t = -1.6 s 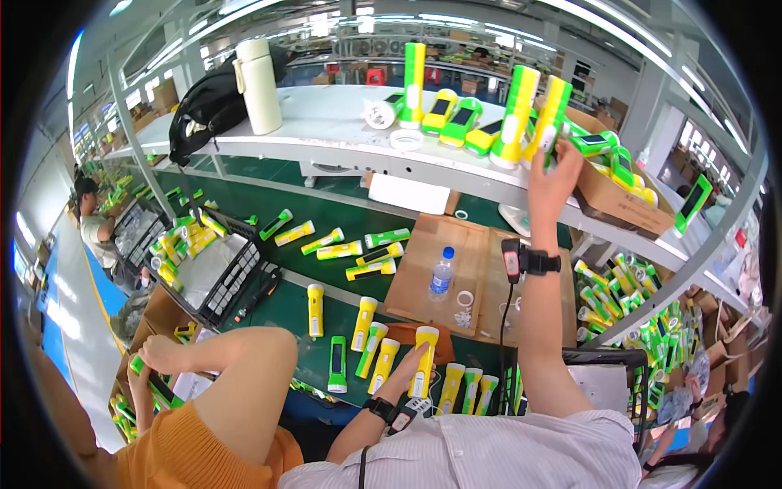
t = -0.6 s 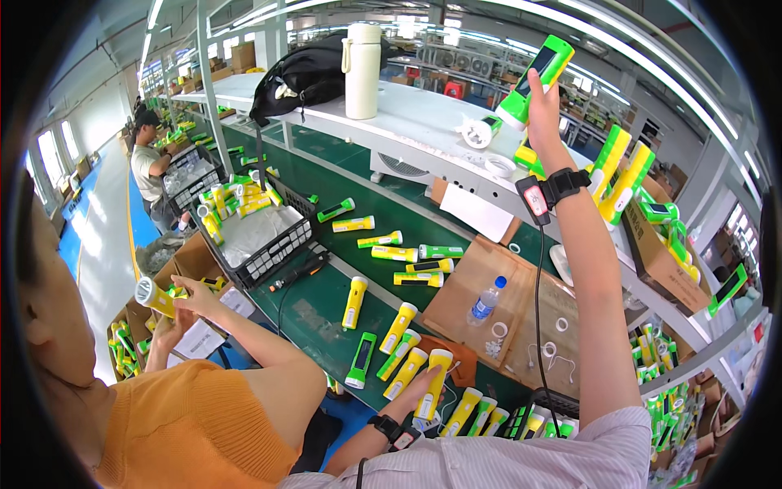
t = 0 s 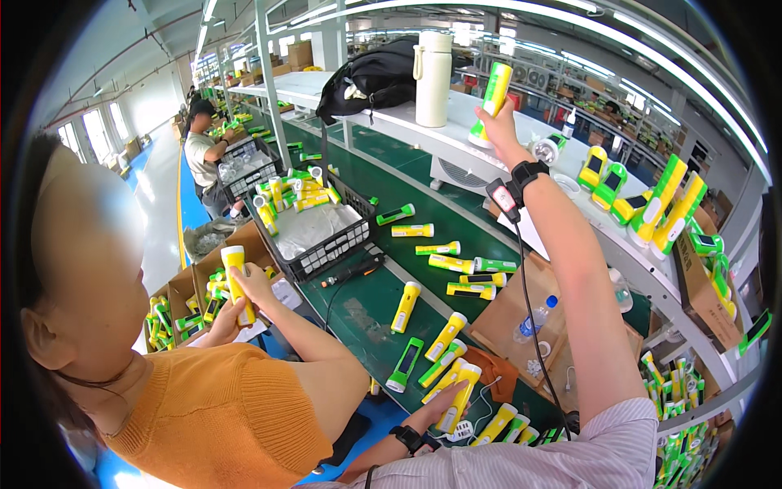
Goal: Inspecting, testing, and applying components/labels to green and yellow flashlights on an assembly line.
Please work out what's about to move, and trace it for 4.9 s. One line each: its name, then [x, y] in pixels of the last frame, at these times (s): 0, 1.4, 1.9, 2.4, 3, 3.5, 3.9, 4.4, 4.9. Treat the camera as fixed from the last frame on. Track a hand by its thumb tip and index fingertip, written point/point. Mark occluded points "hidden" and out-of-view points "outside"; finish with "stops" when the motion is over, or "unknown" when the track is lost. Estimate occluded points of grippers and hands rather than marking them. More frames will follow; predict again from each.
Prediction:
green and yellow flashlight with yellow switch side: [459, 399] [479, 396] [487, 393] [468, 414] [471, 411] [482, 385] [482, 382] [481, 386] [468, 392]
left hand: [466, 382]/[468, 392] [479, 385]/[483, 391] [494, 384]/[491, 383] [490, 409]/[491, 401] [494, 407]/[490, 407] [494, 366]/[492, 376] [489, 357]/[488, 359] [490, 367]/[487, 365] [473, 376]/[476, 377]
right hand: [476, 109]/[498, 97] [473, 407]/[484, 390] [473, 424]/[487, 404] [490, 380]/[491, 379] [485, 376]/[487, 379] [470, 413]/[485, 394] [475, 445]/[472, 442] [469, 438]/[475, 434] [494, 379]/[495, 376]

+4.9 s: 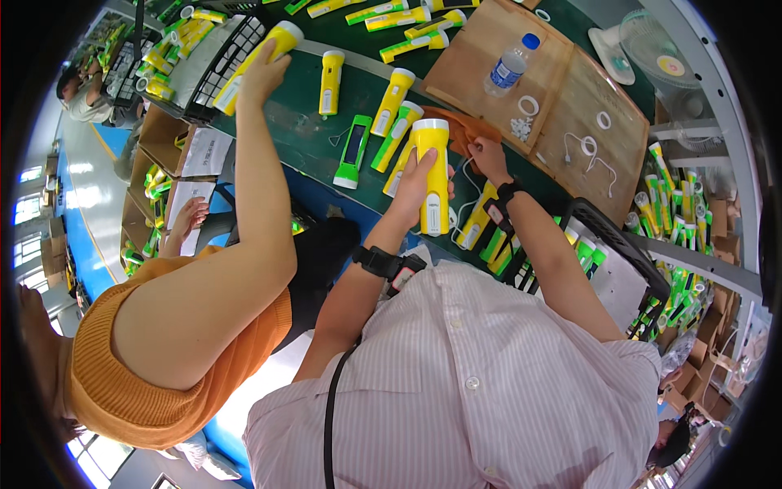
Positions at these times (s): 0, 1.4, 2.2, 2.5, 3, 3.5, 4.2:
green and yellow flashlight with yellow switch side: [431, 175] [459, 169] [412, 154] [435, 147] [490, 181] [527, 188] [536, 269]
white USB charging cable: [470, 183] [482, 156] [506, 139] [462, 169] stops
left hand: [433, 151]/[439, 152] [471, 174]/[449, 133] [421, 140]/[400, 127] [417, 129]/[446, 132] [451, 125]/[483, 135] [479, 133]/[497, 140] [539, 275]/[555, 211]
right hand: [471, 147]/[472, 142] [484, 161]/[487, 152] [505, 140]/[505, 136] [493, 157]/[491, 134] [481, 206]/[518, 170] [534, 225]/[565, 208] [496, 231]/[519, 199]

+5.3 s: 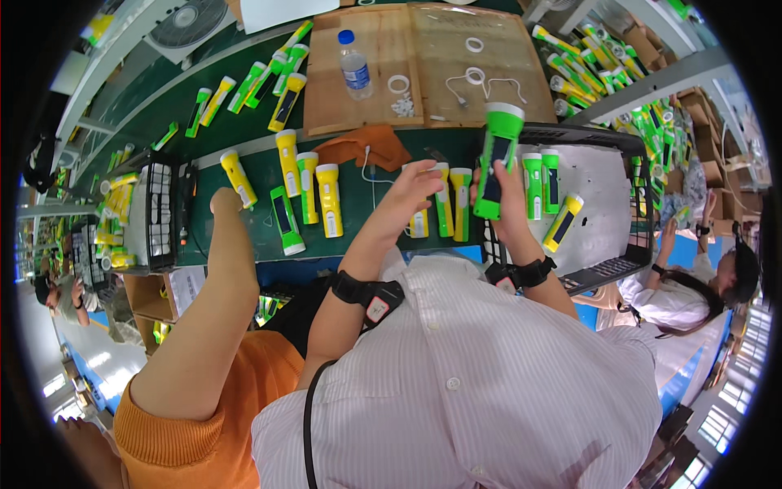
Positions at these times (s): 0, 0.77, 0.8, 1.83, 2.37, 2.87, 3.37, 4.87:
green and yellow flashlight with yellow switch side: [496, 161] hidden hidden [556, 180] stops
green flashlight with yellow solar-panel side: [287, 101] [287, 101] [287, 101] [377, 181] [396, 180] [404, 183] [406, 202] [326, 209]
left hand: [429, 178]/[432, 165] [342, 200]/[345, 200] [345, 202]/[349, 203] [339, 164]/[357, 154] [378, 154]/[385, 154] [387, 158]/[394, 157] [409, 183]/[407, 184] [298, 239]/[306, 231]
right hand: [496, 170]/[491, 160] [518, 154]/[525, 138] [505, 134]/[508, 121] [378, 194]/[360, 162] [403, 240]/[398, 193] [413, 237]/[405, 192] [369, 160]/[368, 169] [291, 188]/[293, 197]

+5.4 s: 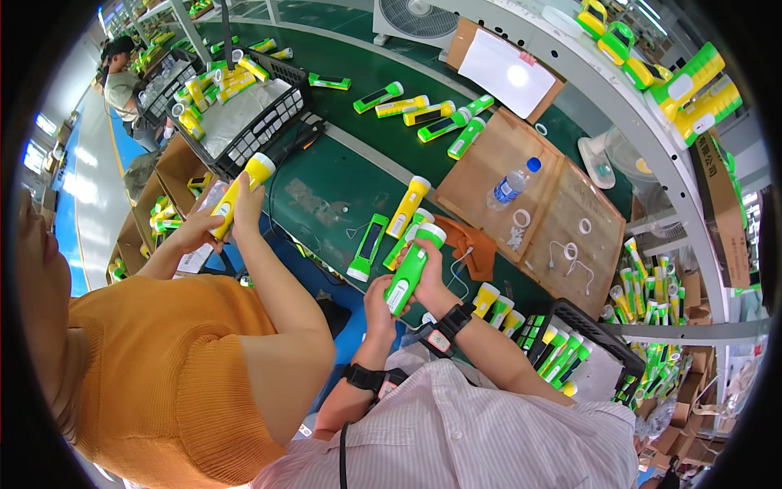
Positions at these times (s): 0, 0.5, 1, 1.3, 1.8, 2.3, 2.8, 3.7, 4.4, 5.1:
green flashlight with yellow solar-panel side: [412, 270] [414, 270] [416, 270] [418, 270] [441, 289] [516, 313] [525, 329] [478, 298] [503, 293] [509, 293]
white USB charging cable: [458, 268] [458, 268] [458, 268] [458, 268] hidden hidden hidden [476, 256] [465, 262] [474, 255]
left hand: [386, 280]/[395, 277] [386, 280]/[397, 277] [388, 280]/[399, 278] [390, 280]/[402, 278] [432, 266]/[437, 261] [481, 265]/[480, 268] [482, 276]/[479, 273] [438, 271]/[448, 270] [473, 289]/[456, 256] [475, 291]/[454, 246]

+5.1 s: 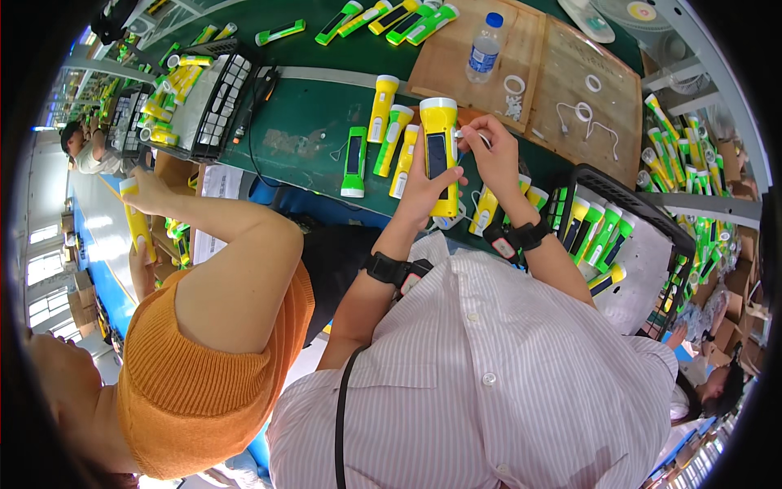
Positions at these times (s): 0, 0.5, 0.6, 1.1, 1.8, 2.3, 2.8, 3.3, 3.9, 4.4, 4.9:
green flashlight with yellow solar-panel side: [440, 156] [440, 158] [441, 157] [422, 150] [499, 147] [605, 232] [585, 238] stops
green flashlight with yellow solar-panel side: [433, 24] [433, 24] [433, 24] [433, 24] [433, 24] [433, 24] [433, 24] [436, 28] [445, 159] [473, 163] [448, 165]
white USB charging cable: [468, 136] [468, 137] [468, 138] [513, 111] [475, 144] [452, 165] [452, 165] [452, 165] hidden hidden hidden
left hand: [461, 173]/[427, 129] [459, 172]/[426, 130] [457, 169]/[426, 130] [416, 138]/[436, 136] [491, 127]/[510, 136] [517, 149]/[523, 149] [415, 148]/[422, 149] [379, 211]/[384, 209] [425, 148]/[439, 146] [480, 142]/[477, 142] [436, 123]/[450, 126]
right hand: [465, 130]/[468, 130] [459, 134]/[466, 136] [460, 133]/[467, 137] [522, 99]/[522, 96] [519, 189]/[547, 165] [585, 239]/[609, 239] [489, 101]/[492, 84] [425, 35]/[447, 42] [451, 176]/[457, 156] [471, 216]/[482, 178] [483, 247]/[481, 245]

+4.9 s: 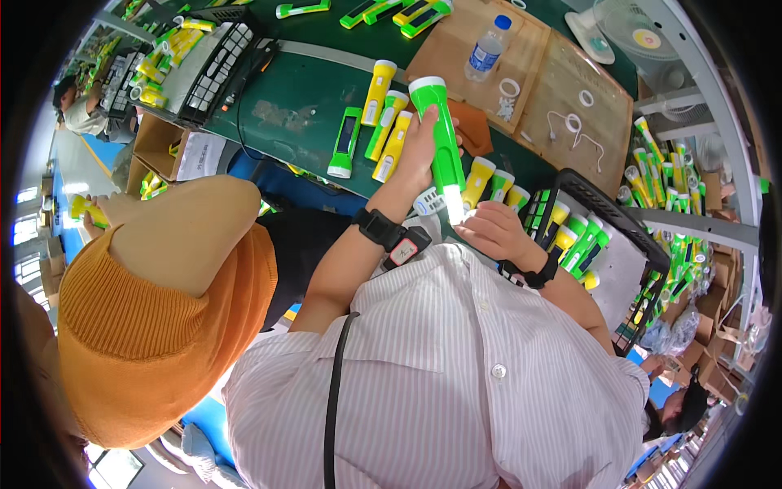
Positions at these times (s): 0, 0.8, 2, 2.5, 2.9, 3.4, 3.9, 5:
green flashlight with yellow solar-panel side: [441, 147] [419, 162] [442, 152] [434, 146] [426, 131] [465, 143] [450, 124] [571, 276]
white USB charging cable: hidden [437, 143] [461, 142] [465, 138] [447, 149] stops
left hand: [433, 108]/[445, 113] [418, 138]/[423, 144] [464, 158]/[447, 135] [446, 144]/[434, 129] [412, 113]/[440, 120] [446, 115]/[473, 126] [444, 109]/[449, 115] [428, 39]/[423, 32]
right hand: [466, 233]/[465, 230] [439, 128]/[437, 122] [469, 137]/[469, 129] [485, 134]/[484, 121] [470, 153]/[469, 135] [462, 177]/[473, 135] [481, 163]/[493, 153] [561, 285]/[579, 286]

